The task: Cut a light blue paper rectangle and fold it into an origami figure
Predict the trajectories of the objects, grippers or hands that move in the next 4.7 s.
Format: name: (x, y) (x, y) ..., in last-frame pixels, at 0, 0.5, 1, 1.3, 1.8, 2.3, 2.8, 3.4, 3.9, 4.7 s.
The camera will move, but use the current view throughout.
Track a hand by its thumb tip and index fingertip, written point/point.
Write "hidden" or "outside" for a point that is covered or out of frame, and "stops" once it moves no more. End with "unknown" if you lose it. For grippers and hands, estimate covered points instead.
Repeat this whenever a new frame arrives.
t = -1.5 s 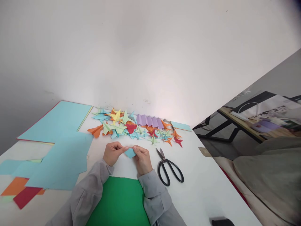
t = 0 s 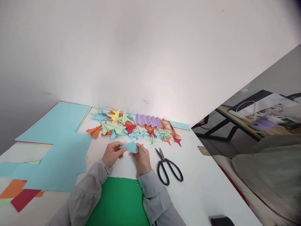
small light blue folded paper: (130, 148) (131, 155) (132, 156) (132, 157) (131, 157) (132, 153) (134, 152) (131, 146) (130, 150) (124, 152)
left hand: (128, 149)/(126, 148) (131, 152)/(130, 151) (131, 152)/(130, 153) (132, 152)/(129, 154) (131, 151)/(127, 154) (129, 148)/(124, 154) (129, 150)/(130, 146) (125, 143)/(125, 147) (125, 143)/(124, 144) (124, 143)/(122, 144)
right hand: (141, 144)/(131, 146) (130, 148)/(130, 150) (132, 146)/(129, 150) (134, 145)/(130, 150) (130, 147)/(130, 152) (135, 144)/(131, 148) (137, 142)/(133, 146) (134, 146)/(131, 152) (132, 147)/(130, 149) (130, 148)/(128, 152)

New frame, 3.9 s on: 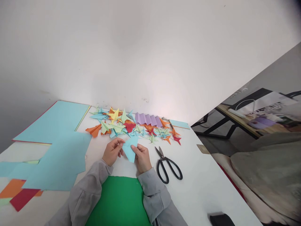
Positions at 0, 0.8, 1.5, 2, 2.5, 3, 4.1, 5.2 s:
small light blue folded paper: (130, 149) (123, 151) (123, 154) (124, 153) (124, 154) stops
left hand: (125, 142)/(124, 143) (123, 142)/(122, 143) (125, 143)/(125, 146) (128, 146)/(129, 144) (128, 146)/(130, 146) (129, 148)/(132, 148) (128, 147)/(129, 146) (127, 144)/(126, 147)
right hand: (132, 146)/(130, 148) (130, 147)/(128, 151) (127, 150)/(126, 150) (129, 148)/(128, 149) (128, 148)/(130, 154) (128, 149)/(130, 157) (128, 149)/(129, 153) (128, 149)/(128, 153)

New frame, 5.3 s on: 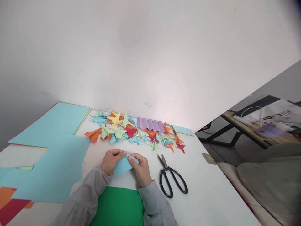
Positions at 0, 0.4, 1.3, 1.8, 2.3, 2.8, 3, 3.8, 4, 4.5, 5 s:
small light blue folded paper: (124, 165) (124, 165) (124, 166) (123, 166) (123, 166) (123, 165) (124, 166) (125, 167) (124, 171) (127, 175) (127, 172)
left hand: (127, 152)/(126, 155) (128, 151)/(127, 154) (130, 155)/(126, 155) (129, 154)/(124, 157) (129, 154)/(125, 159) (128, 152)/(123, 159) (130, 155)/(123, 161) (129, 154)/(122, 163) (131, 158)/(120, 165) (132, 161)/(123, 168) (131, 156)/(123, 164)
right hand: (128, 156)/(128, 161) (127, 156)/(128, 161) (127, 156)/(128, 161) (126, 157)/(127, 160) (127, 157)/(128, 162) (127, 157)/(129, 162) (127, 157)/(129, 162) (130, 155)/(134, 166) (127, 158)/(134, 167) (128, 160)/(136, 170) (130, 157)/(137, 167)

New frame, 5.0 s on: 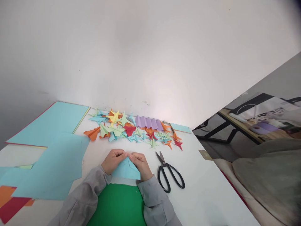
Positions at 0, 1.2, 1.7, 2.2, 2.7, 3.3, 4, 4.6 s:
small light blue folded paper: (127, 169) (127, 171) (126, 172) (124, 172) (123, 171) (123, 162) (132, 163) (129, 149)
left hand: (130, 153)/(122, 161) (131, 156)/(125, 162) (130, 157)/(124, 161) (131, 158)/(123, 162) (130, 159)/(122, 162) (126, 150)/(120, 154) (131, 158)/(125, 164) (126, 148)/(122, 154)
right hand: (129, 154)/(136, 164) (128, 156)/(136, 166) (123, 161)/(133, 167) (123, 162)/(127, 170) (122, 166)/(123, 169) (127, 156)/(132, 162) (130, 153)/(133, 157) (127, 155)/(129, 155)

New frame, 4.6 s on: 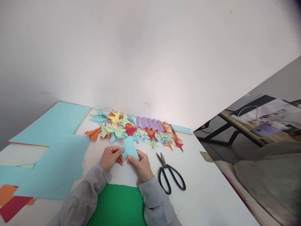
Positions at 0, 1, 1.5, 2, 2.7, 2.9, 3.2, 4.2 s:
left hand: (127, 149)/(123, 155) (128, 152)/(125, 156) (129, 155)/(126, 160) (128, 152)/(126, 158) (128, 153)/(124, 156) (127, 152)/(125, 156) (128, 154)/(125, 157) (129, 156)/(123, 158)

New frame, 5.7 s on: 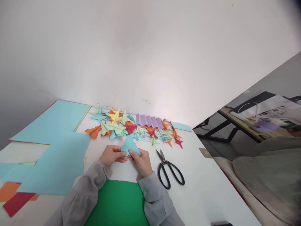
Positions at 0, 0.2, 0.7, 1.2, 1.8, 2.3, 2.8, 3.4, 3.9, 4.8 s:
left hand: (130, 153)/(123, 155) (130, 155)/(124, 155) (131, 155)/(124, 155) (131, 156)/(125, 154) (131, 156)/(127, 154) (131, 155)/(129, 152) (132, 156)/(129, 152) (130, 155)/(125, 150) (130, 153)/(128, 151) (132, 156)/(128, 152)

